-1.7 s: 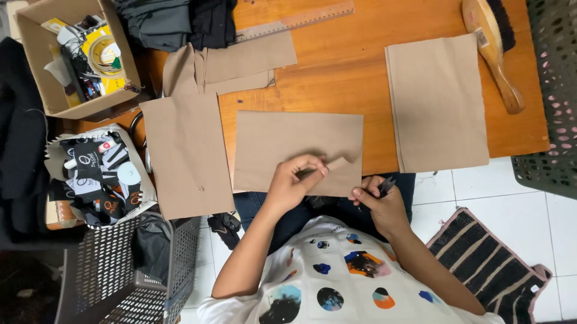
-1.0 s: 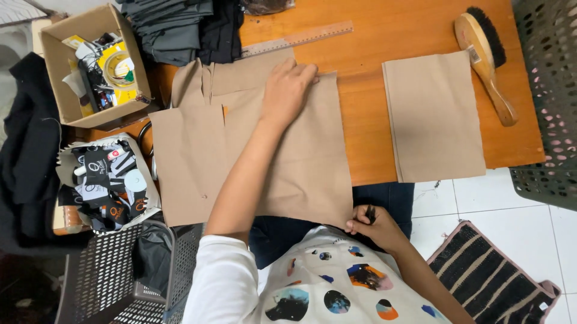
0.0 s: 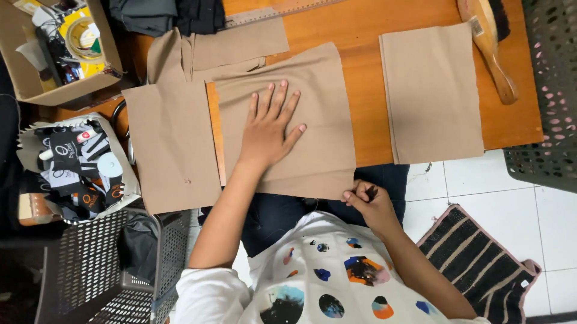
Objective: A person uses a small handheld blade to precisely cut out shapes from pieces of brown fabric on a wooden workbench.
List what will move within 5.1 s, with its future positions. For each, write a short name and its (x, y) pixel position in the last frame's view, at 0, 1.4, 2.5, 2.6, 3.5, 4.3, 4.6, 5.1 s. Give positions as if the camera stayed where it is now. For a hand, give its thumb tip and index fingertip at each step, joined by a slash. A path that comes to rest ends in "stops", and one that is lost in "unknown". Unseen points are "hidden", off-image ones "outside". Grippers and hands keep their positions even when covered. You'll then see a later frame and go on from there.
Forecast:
brown fabric piece: (287, 128) (287, 134) (292, 141) (293, 141) (293, 146) stops
small black thread snips: (371, 193) (363, 239) (360, 236) stops
left hand: (304, 126)/(298, 94) (349, 212)/(340, 196) (361, 213)/(354, 204) (359, 213)/(353, 205) (359, 211)/(357, 216) (357, 214)/(355, 217) (358, 215)/(354, 219) (356, 213)/(354, 221)
right hand: (343, 193)/(365, 203) (370, 223)/(352, 232) (365, 218)/(353, 232) (365, 218)/(354, 232) (363, 217)/(353, 233) (363, 217)/(353, 232) (362, 218)/(353, 233) (362, 220)/(346, 229)

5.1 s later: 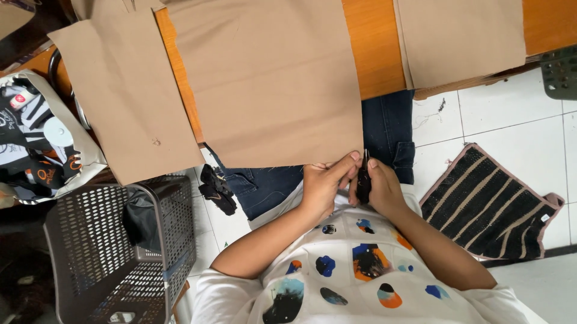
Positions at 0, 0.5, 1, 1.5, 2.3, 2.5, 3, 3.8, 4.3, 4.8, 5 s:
small black thread snips: (364, 179) (362, 178) (362, 179) (363, 178) (362, 179) (364, 174) (364, 163) stops
right hand: (369, 163)/(350, 176) (368, 154)/(350, 175) (368, 157)/(351, 179) (368, 158)/(352, 179) (367, 157)/(354, 179) (369, 155)/(355, 179) (375, 144)/(368, 166) stops

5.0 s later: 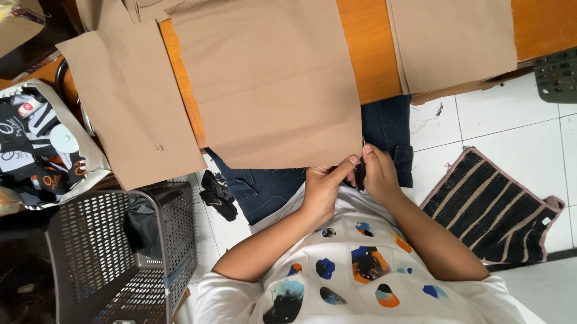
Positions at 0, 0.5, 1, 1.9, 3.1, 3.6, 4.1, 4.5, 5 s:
brown fabric piece: (271, 80) (272, 81) (270, 77) (271, 87) (278, 102) (273, 107) (269, 72) (268, 46) (264, 23)
small black thread snips: (361, 168) (360, 169) (372, 162) (385, 153) (385, 159) (400, 138) outside outside outside
left hand: (356, 158)/(355, 172) (357, 158)/(355, 171) (345, 153)/(347, 167) (291, 171)/(294, 152) (343, 71)/(350, 43) (316, 60)/(305, 58) outside outside outside
right hand: (369, 147)/(363, 171) (365, 147)/(358, 171) (387, 140)/(365, 159) (362, 149)/(381, 152) (372, 168)/(378, 168) (384, 144)/(396, 146) outside outside outside

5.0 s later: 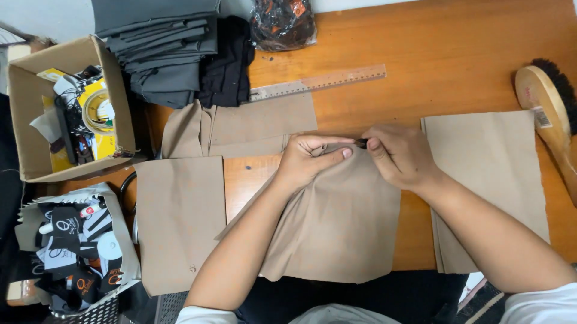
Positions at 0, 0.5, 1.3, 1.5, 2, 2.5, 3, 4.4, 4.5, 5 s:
brown fabric piece: (325, 214) (329, 219) (324, 219) (324, 220) (327, 221) (330, 225) stops
small black thread snips: (362, 143) (357, 149) (353, 148) (353, 148) (378, 147) (388, 144) (360, 148) (358, 143) (357, 147) (378, 149)
left hand: (353, 152)/(352, 138) (356, 157)/(354, 143) (349, 156)/(349, 145) (349, 156)/(349, 146) (354, 154)/(352, 142) (349, 157)/(335, 147) (354, 155)/(351, 141) (351, 161)/(347, 150) (351, 162)/(346, 152) (345, 159)/(341, 150)
right hand: (373, 135)/(366, 149) (362, 141)/(366, 153) (359, 144)/(359, 150) (359, 145)/(362, 152) (362, 161)/(359, 143) (362, 149)/(368, 151) (365, 141)/(357, 146) (361, 133)/(365, 152) (357, 145)/(355, 151) (350, 154)/(356, 157)

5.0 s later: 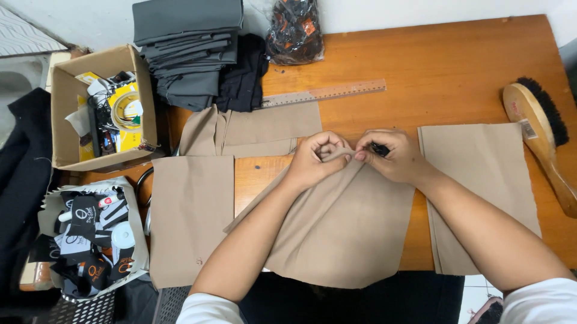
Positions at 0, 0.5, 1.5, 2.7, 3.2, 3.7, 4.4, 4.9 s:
small black thread snips: (378, 149) (358, 148) (355, 151) (386, 155) (373, 139) (354, 152) (359, 148) (372, 155)
left hand: (348, 160)/(344, 151) (353, 158)/(347, 149) (353, 162)/(348, 152) (343, 160)/(327, 158) (346, 154)/(328, 149) (354, 160)/(336, 150) (356, 163)/(339, 153) (356, 170)/(344, 150)
right hand: (353, 153)/(357, 156) (366, 141)/(357, 145) (360, 140)/(368, 159) (362, 162)/(372, 167) (370, 137)/(361, 140) (359, 148)/(361, 158) (362, 144)/(359, 155) (349, 162)/(350, 159)

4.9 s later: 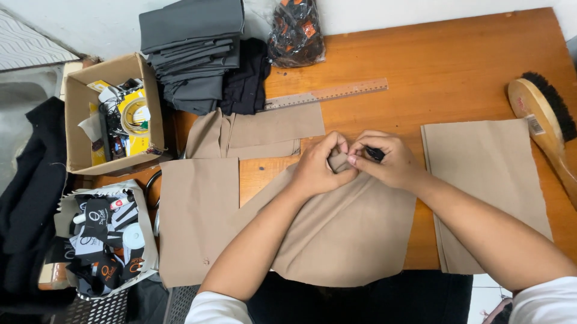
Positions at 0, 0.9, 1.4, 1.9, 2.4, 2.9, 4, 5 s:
small black thread snips: (373, 154) (377, 144) (358, 148) (352, 152) (352, 152) (383, 135) (371, 139) (357, 150)
left hand: (358, 169)/(345, 149) (350, 162)/(348, 150) (356, 162)/(355, 150) (354, 162)/(351, 152) (352, 161)/(351, 152) (344, 159)/(343, 152) (356, 160)/(355, 149) (358, 158)/(356, 148)
right hand: (350, 161)/(351, 158) (356, 144)/(356, 144) (364, 141)/(354, 150) (359, 147)/(354, 159) (357, 147)/(353, 158) (389, 121)/(371, 141) (376, 137)/(364, 148) (361, 143)/(371, 161)

